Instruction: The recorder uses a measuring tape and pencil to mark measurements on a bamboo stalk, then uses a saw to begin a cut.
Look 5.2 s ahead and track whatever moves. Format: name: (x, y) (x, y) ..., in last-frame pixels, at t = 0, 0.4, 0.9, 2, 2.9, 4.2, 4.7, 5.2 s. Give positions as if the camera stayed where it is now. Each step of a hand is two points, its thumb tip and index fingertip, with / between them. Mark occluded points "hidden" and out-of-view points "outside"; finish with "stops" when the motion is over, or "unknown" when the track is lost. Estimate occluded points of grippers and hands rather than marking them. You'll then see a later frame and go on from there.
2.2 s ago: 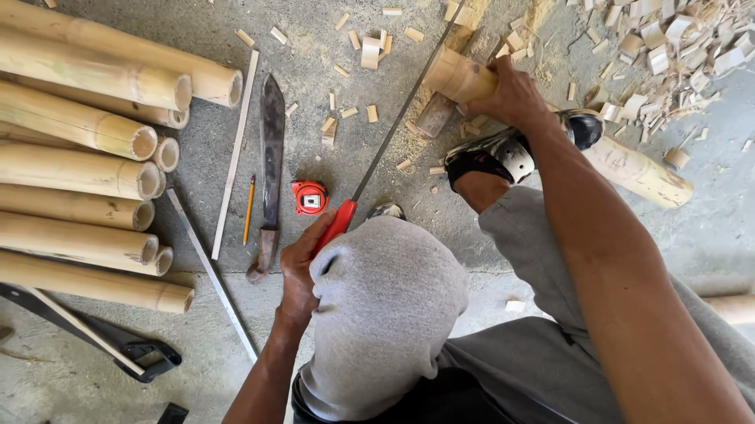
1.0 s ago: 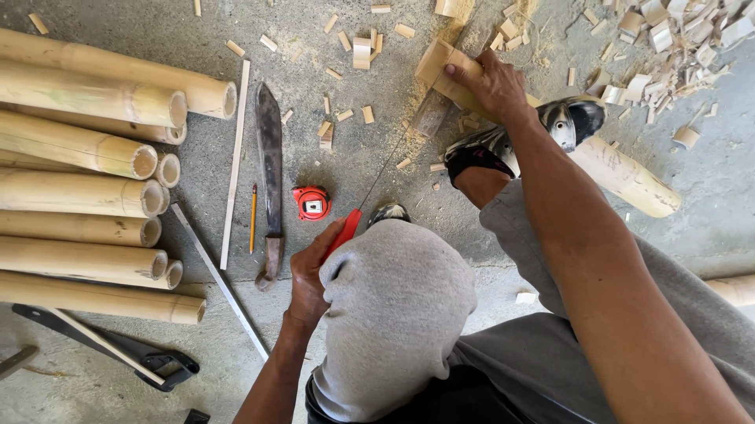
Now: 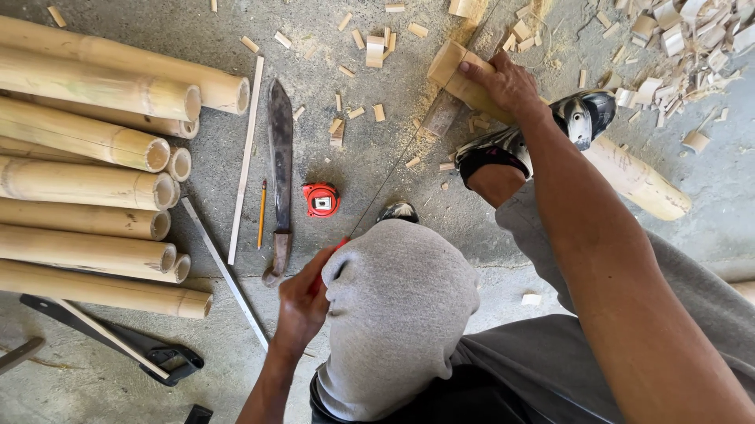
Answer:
hand saw with red handle: (387, 175) (420, 116) (417, 125) (401, 142) (437, 80) (395, 152) (396, 140) (397, 135)
left hand: (339, 281)/(326, 248) (372, 212)/(362, 188) (376, 215)/(368, 190) (357, 245)/(344, 214) (389, 174)/(381, 150) (352, 254)/(342, 222) (354, 243)/(344, 213) (341, 241)/(336, 215)
right hand: (462, 75)/(482, 65) (458, 73)/(484, 69) (457, 76)/(481, 71) (472, 116)/(497, 69) (470, 120)/(493, 74) stops

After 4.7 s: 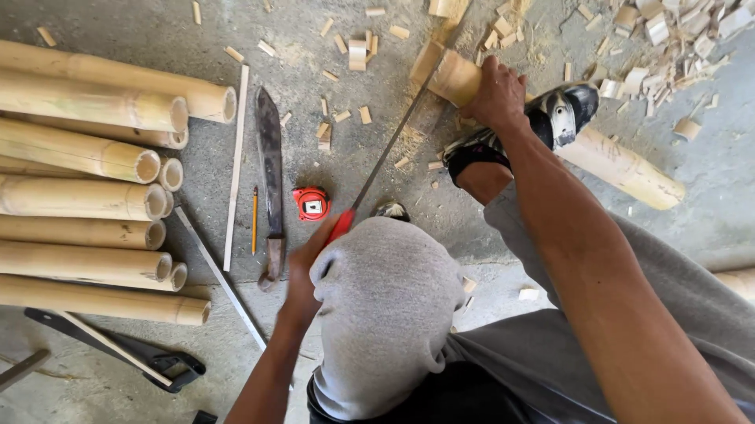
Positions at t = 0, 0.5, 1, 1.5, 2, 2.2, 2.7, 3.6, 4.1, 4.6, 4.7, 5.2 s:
hand saw with red handle: (393, 139) (394, 134) (435, 69) (434, 73) (415, 92) (404, 122) (399, 110) (410, 95) (392, 117) (394, 117) (370, 169) (368, 173)
left hand: (353, 241)/(342, 211) (340, 239)/(335, 214) (389, 162)/(383, 141) (395, 159)/(388, 135) (371, 194)/(363, 171) (358, 224)/(348, 198) (352, 222)/(343, 198) (360, 196)/(352, 174) (348, 226)/(339, 197) (350, 229)/(340, 201) (330, 269)/(322, 240) (322, 269)/(318, 242)

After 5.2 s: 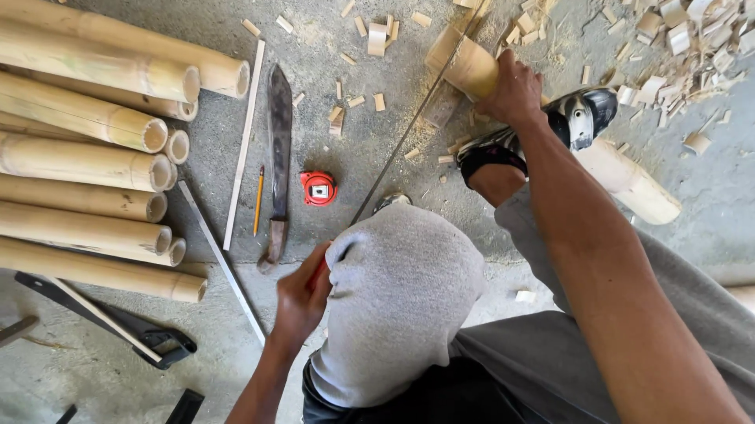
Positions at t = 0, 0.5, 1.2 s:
hand saw with red handle: (388, 164) (387, 164) (400, 149)

